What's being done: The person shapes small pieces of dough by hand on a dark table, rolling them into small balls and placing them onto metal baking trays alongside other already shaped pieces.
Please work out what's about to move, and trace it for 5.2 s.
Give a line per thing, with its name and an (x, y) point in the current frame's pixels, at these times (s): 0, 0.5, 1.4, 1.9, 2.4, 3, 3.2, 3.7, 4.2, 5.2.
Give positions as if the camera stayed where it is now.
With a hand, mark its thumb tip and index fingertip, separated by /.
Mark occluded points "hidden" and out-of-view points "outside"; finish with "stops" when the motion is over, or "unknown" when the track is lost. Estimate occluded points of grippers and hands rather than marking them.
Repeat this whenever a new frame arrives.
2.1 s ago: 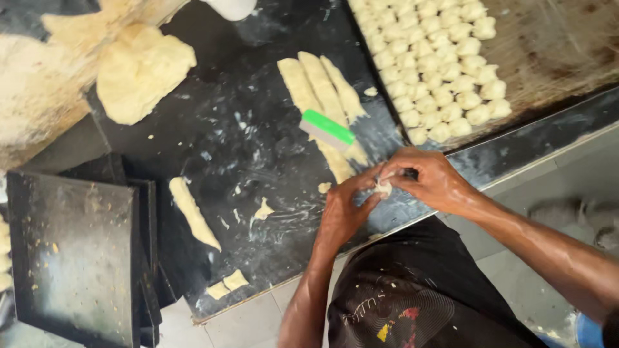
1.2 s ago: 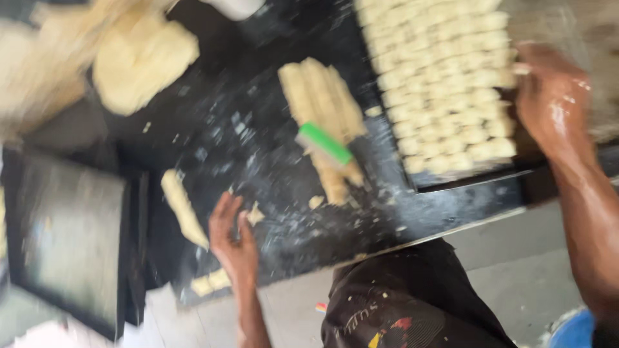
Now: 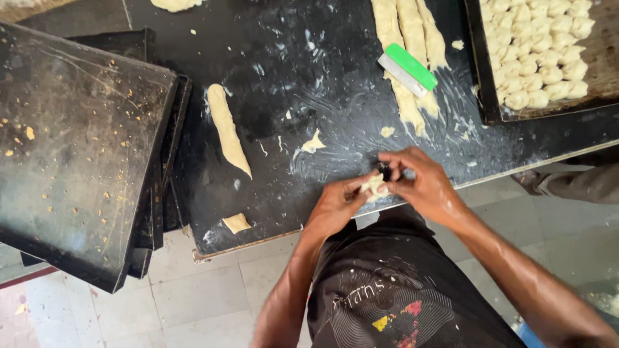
green-handled dough scraper: (407, 70) (407, 70) (407, 70) (407, 70) (407, 70) (407, 70) (407, 70) (407, 70) (407, 70) (414, 84)
small dough piece: (374, 186) (371, 175) (478, 122) (592, 44) hidden hidden hidden (606, 42) (606, 42) hidden
small dough piece: (236, 223) (236, 223) (236, 223) (236, 223) (229, 206) (288, 196) (342, 176) (386, 168) (468, 132) (601, 70)
left hand: (369, 197)/(366, 170) (364, 186)/(372, 168) (455, 126)/(455, 121) (473, 78)/(473, 68) (238, 215)/(229, 200) (288, 201)/(286, 187) (340, 181)/(340, 169) (385, 175)/(391, 157) (475, 135)/(477, 121) (405, 64)/(392, 65)
right hand: (389, 190)/(383, 164) (381, 179)/(381, 161) (494, 132)/(492, 110) (595, 45)/(590, 40) (463, 104)/(454, 85) (383, 139)/(378, 129) (383, 166)/(377, 158) (407, 184)/(399, 168) (493, 145)/(492, 124) (539, 40)/(542, 7)

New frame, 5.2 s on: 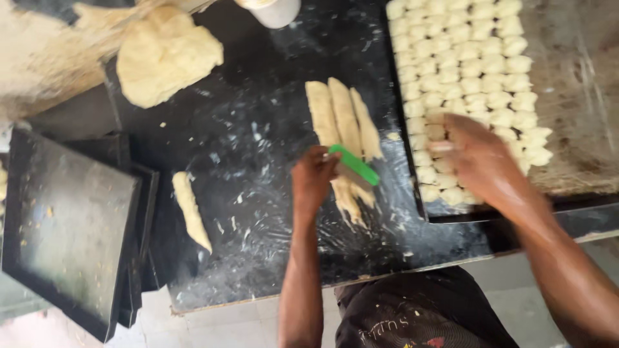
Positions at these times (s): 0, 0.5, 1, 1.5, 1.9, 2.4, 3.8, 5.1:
green-handled dough scraper: (354, 167) (266, 190) (255, 190) (255, 190) (255, 190) (255, 190) (232, 256) (345, 225)
long dough strip: (326, 130) (338, 160) (375, 254) (303, 260) (299, 260) (309, 267) (324, 258) (324, 258)
left hand: (338, 156)/(330, 153) (256, 189)/(232, 177) (344, 222)/(349, 203) (282, 286)/(252, 253) (361, 258)/(354, 228) (253, 287)/(250, 272) (254, 295)/(232, 271) (249, 269)/(251, 255)
right hand: (441, 150)/(440, 120) (317, 144)/(327, 122) (390, 315)/(376, 273) (399, 252)/(376, 231) (389, 261)/(383, 225) (285, 311)/(298, 260) (231, 262)/(227, 249) (345, 228)/(351, 215)

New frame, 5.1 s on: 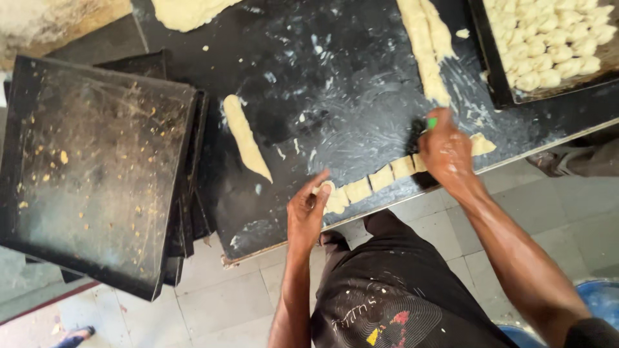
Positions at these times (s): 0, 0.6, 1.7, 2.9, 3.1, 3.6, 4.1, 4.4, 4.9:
green-handled dough scraper: (430, 126) (481, 111) (370, 77) stops
small dough piece: (324, 189) (322, 188) (339, 87) (409, 153) (439, 144) (577, 57) (601, 32) hidden hidden
small dough piece: hidden (442, 153) hidden hidden hidden hidden (445, 134) (368, 127) (392, 116)
small dough piece: hidden hidden (470, 134) (470, 134) (470, 134) (470, 134) (470, 134) (441, 119) (418, 132)
left hand: (330, 189)/(327, 178) (324, 193)/(322, 176) (347, 98)/(339, 85) (411, 163)/(412, 143) (434, 142)/(435, 128) (510, 76)/(521, 53) (447, 149)/(451, 128) (349, 135)/(362, 139) (395, 118)/(389, 103)
right hand: (425, 134)/(436, 114) (471, 118)/(485, 97) (368, 119)/(361, 110) (420, 159)/(414, 145) (453, 144)/(440, 127) (588, 58)/(590, 46) (521, 118)/(509, 111) (445, 134)/(446, 128) (427, 163)/(412, 151)

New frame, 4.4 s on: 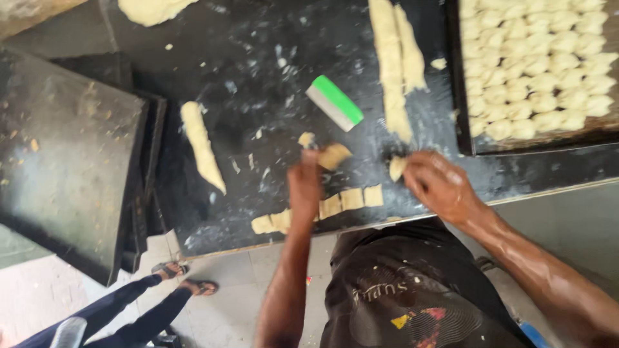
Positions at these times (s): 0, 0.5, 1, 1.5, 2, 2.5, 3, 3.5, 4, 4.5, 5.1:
small dough piece: (334, 156) (352, 154) (341, 154) (341, 154) (341, 154) (341, 154) (341, 154) hidden hidden hidden hidden
small dough piece: (397, 168) (368, 181) (340, 193) (332, 205) (380, 183) (544, 140) outside hidden hidden hidden hidden
small dough piece: (373, 196) (373, 196) hidden hidden hidden hidden (373, 187) (314, 189) (347, 199) (338, 193) (374, 170)
left hand: (312, 162)/(328, 165) (357, 154)/(355, 136) (348, 194)/(357, 172) (338, 209)/(334, 185) (371, 180)/(371, 168) (477, 170)/(494, 146) (384, 197)/(390, 180) (311, 205)/(310, 188) (338, 223)/(337, 190) (326, 222)/(331, 206) (370, 178)/(367, 166)
right hand: (404, 179)/(406, 174) (384, 203)/(370, 189) (348, 197)/(348, 187) (353, 204)/(346, 187) (384, 188)/(378, 159) (542, 151)/(543, 138) (605, 83)/(591, 76) (338, 168)/(334, 158) (337, 218)/(335, 199) (341, 213)/(335, 190) (376, 174)/(369, 154)

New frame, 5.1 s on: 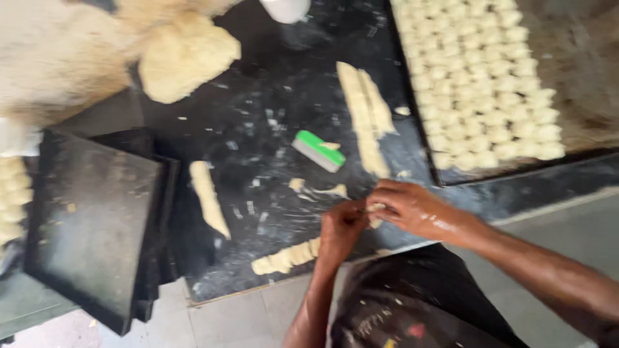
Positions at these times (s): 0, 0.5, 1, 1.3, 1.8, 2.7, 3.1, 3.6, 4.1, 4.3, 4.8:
small dough piece: (375, 209) (447, 93) outside hidden hidden hidden hidden hidden hidden hidden hidden
small dough piece: (355, 247) (355, 247) (355, 247) (345, 229) (343, 239) (374, 239) (431, 182) outside hidden hidden hidden
small dough piece: (326, 256) (326, 256) (326, 256) (326, 256) (326, 256) (326, 256) (326, 256) (321, 247) (316, 238) (314, 234) (337, 244)
left hand: (371, 215)/(367, 205) (439, 140)/(423, 104) (346, 244)/(343, 229) (338, 237)/(338, 228) (341, 244)/(342, 228) (375, 246)/(376, 229) (422, 188)/(432, 178) (355, 179)/(359, 170) (326, 257)/(331, 246) (310, 241)/(313, 228) (342, 249)/(342, 234)
right hand: (373, 209)/(365, 192) (500, 69)/(494, 63) outside (396, 177)/(393, 170) (400, 227)/(397, 222) (387, 243)/(379, 226) (445, 197)/(428, 184) outside unknown

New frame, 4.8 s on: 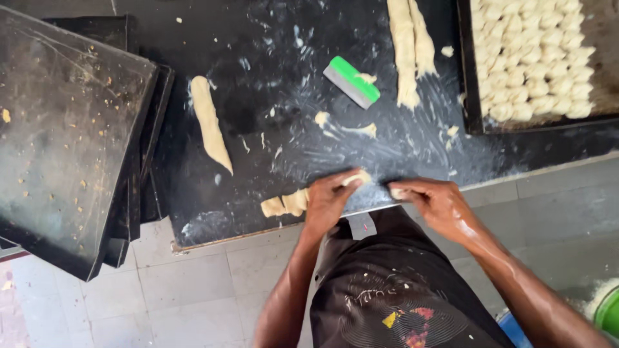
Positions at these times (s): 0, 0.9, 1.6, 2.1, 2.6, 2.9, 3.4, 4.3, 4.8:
small dough piece: (357, 179) (380, 175) outside hidden hidden hidden hidden hidden hidden
small dough piece: (311, 203) (311, 203) (311, 203) (322, 191) (298, 169) (311, 173) (337, 189) (412, 137) outside
tiny dough scrap: (367, 77) (367, 77) (367, 77) (367, 77) (352, 98) (338, 152) hidden hidden hidden
left hand: (359, 185)/(357, 171) (382, 182)/(377, 160) (419, 104)/(425, 89) (325, 202)/(330, 189) (300, 181)/(292, 163) (312, 179)/(312, 167) (335, 190)/(346, 175) (405, 144)/(408, 137) (463, 60)/(466, 40)
right hand: (403, 190)/(395, 180) (392, 177)/(385, 167) outside outside (359, 104)/(350, 94) (342, 155)/(330, 144) (349, 205)/(337, 187) (426, 152)/(416, 127) outside

